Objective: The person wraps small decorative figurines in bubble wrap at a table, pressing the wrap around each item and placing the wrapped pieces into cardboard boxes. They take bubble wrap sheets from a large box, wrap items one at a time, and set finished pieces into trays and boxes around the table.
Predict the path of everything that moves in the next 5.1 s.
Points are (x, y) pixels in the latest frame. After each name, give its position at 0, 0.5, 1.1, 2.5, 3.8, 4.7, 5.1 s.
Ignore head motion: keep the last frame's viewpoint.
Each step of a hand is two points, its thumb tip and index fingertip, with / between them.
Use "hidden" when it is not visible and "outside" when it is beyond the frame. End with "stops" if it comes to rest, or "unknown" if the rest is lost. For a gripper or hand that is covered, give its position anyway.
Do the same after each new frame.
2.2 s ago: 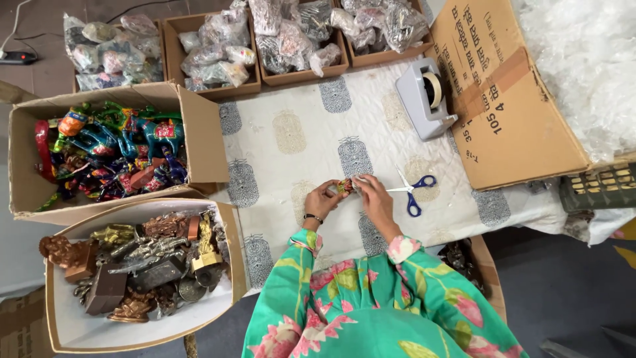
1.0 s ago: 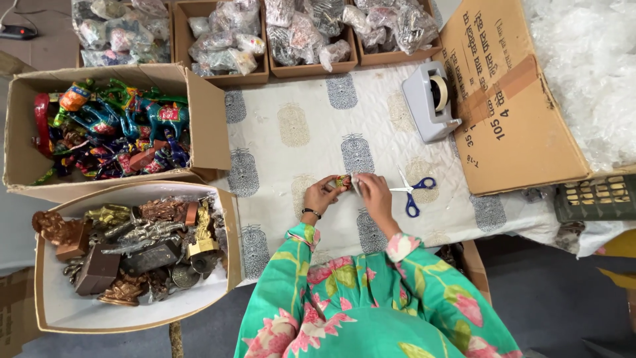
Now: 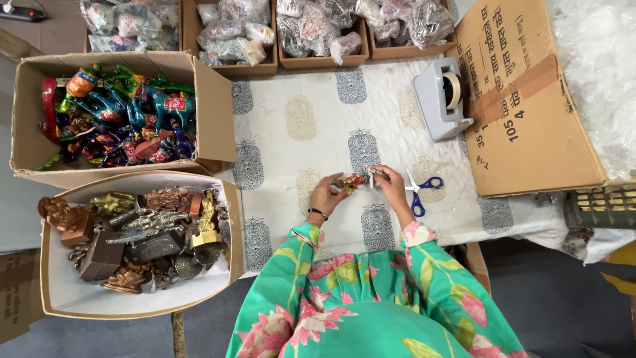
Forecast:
small white cloth: (372, 178) (361, 172) (359, 174) (365, 183) (372, 178) stops
right hand: (375, 176)/(371, 168) (365, 171)/(365, 161) (359, 171)/(362, 165) (366, 176)/(365, 172) (371, 177)/(366, 171) (372, 181)/(367, 172) (377, 179)/(371, 169)

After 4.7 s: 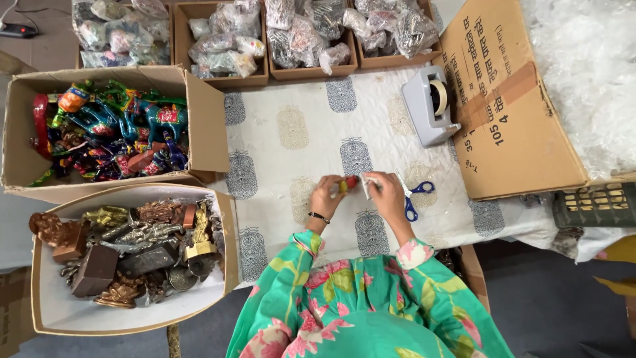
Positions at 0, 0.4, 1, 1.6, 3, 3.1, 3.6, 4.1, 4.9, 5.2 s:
small white cloth: (366, 186) (369, 183) (362, 191) (364, 191) (354, 190) (353, 190) (365, 188) (366, 189) (348, 183) (352, 185)
left hand: (347, 196)/(343, 180) (347, 193)/(341, 176) (343, 191)/(343, 176) (343, 192)/(342, 176) (344, 195)/(343, 179) (344, 195)/(343, 179) (343, 194)/(342, 179) (336, 196)/(346, 193) (341, 194)/(334, 177) (342, 195)/(341, 178)
right hand: (367, 186)/(362, 178) (372, 184)/(365, 175) (366, 197)/(360, 187) (368, 196)/(362, 188) (362, 191)/(357, 177) (359, 192)/(352, 178) (371, 194)/(365, 180) (371, 196)/(365, 182) (350, 194)/(346, 182) (356, 194)/(352, 183)

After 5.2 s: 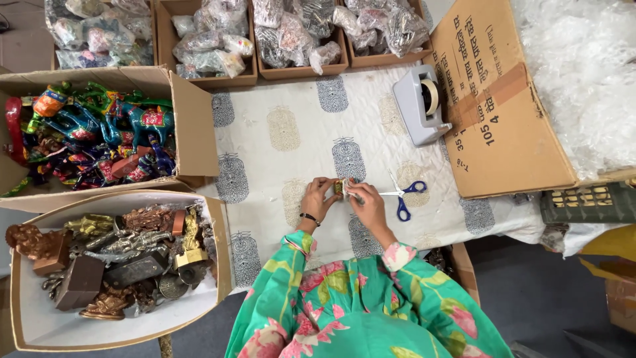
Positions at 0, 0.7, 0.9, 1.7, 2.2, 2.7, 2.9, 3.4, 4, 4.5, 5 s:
small red and yellow painted figurine: (339, 187) (345, 189) (344, 189) (341, 187) (339, 182) (339, 169) (341, 170) (350, 188) stops
small white cloth: (348, 187) (372, 176) (360, 190) (355, 188) (368, 190) (368, 189) (369, 191) (366, 187) (367, 196) (359, 203) (363, 206)
left hand: (337, 197)/(336, 180) (339, 198)/(335, 182) (341, 199)/(335, 182) (342, 195)/(334, 184) (340, 190)/(332, 181) (338, 182)/(330, 171) (328, 176)/(332, 154) (346, 196)/(342, 187) (344, 202)/(341, 193) stops
right hand: (352, 196)/(348, 186) (369, 180)/(366, 171) (362, 191)/(357, 181) (363, 192)/(361, 181) (371, 190)/(372, 180) (371, 189)/(373, 181) (371, 191)/(373, 181) (367, 192)/(367, 179) (368, 199)/(367, 189) (356, 207)/(355, 200) (364, 208)/(362, 200)

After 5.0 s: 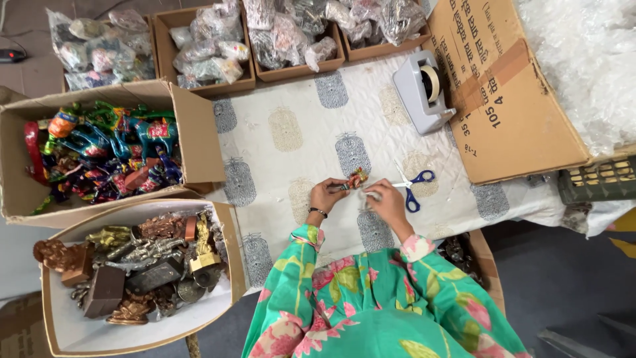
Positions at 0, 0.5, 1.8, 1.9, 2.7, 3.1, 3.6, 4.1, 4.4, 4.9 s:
small red and yellow painted figurine: (354, 180) (350, 183) (344, 187) (346, 185) (338, 181) (341, 183) (336, 191) (338, 184) stops
small white cloth: (367, 195) (361, 181) (352, 175) (354, 172) (354, 176) (359, 171) (344, 182) (347, 189) (350, 192) (353, 185)
left hand: (348, 193)/(344, 184) (346, 195)/(343, 184) (346, 195)/(343, 185) (346, 194)/(343, 184) (340, 185)/(341, 178) (341, 184)/(341, 183) (337, 181)/(341, 189) (342, 184)/(341, 182) (345, 188)/(343, 181) (341, 182)/(342, 180)
right hand: (368, 197)/(365, 189) (363, 183)/(362, 175) (359, 172)/(358, 166) (361, 171)/(360, 164) (355, 176)/(356, 169) (363, 171)/(365, 156) (352, 180)/(349, 169) (352, 188)/(347, 176) (356, 185)/(348, 176) (355, 190)/(351, 170)

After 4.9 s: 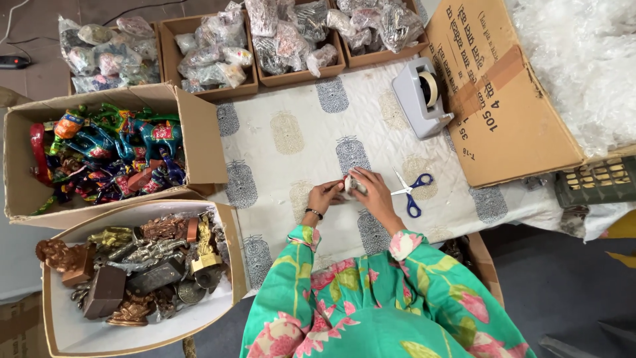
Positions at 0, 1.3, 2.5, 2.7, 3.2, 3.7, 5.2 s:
small white cloth: (352, 185) (368, 168) (351, 178) (362, 171) (361, 170) (347, 178) (354, 179)
right hand: (354, 190)/(350, 170) (368, 169)/(370, 158) (358, 176)/(355, 167) (365, 175)/(362, 162) (363, 171)/(363, 163) (353, 175)/(352, 170) (358, 176)/(351, 167)

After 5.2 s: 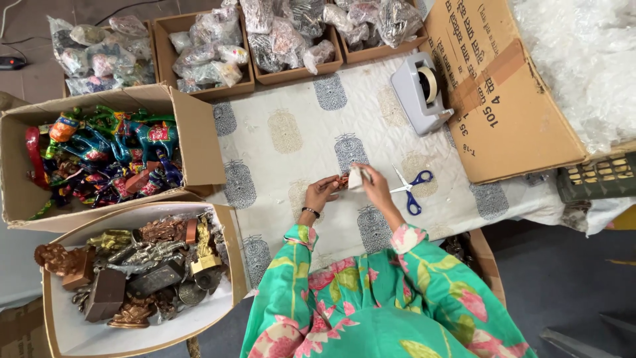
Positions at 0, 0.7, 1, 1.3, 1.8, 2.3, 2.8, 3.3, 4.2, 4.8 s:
small white cloth: (356, 178) (352, 179) (359, 177) (366, 177) (349, 192) (340, 187) (353, 178) (351, 183) (368, 181) (363, 177)
left hand: (336, 182)/(337, 176) (340, 188)/(341, 180) (342, 188)/(341, 181) (339, 179)/(342, 184) (336, 178)/(340, 184) (335, 189)/(337, 177) (339, 184)/(340, 182) (341, 195)/(338, 174) (342, 191)/(341, 185) (340, 184)/(341, 184)
right hand: (360, 175)/(353, 166) (364, 174)/(360, 167) (363, 175)/(358, 168) (370, 177)/(363, 167) (356, 192)/(350, 181) (347, 182)/(344, 169) (360, 176)/(353, 164) (351, 180)/(351, 170) (369, 181)/(366, 168) (369, 177)/(361, 164)

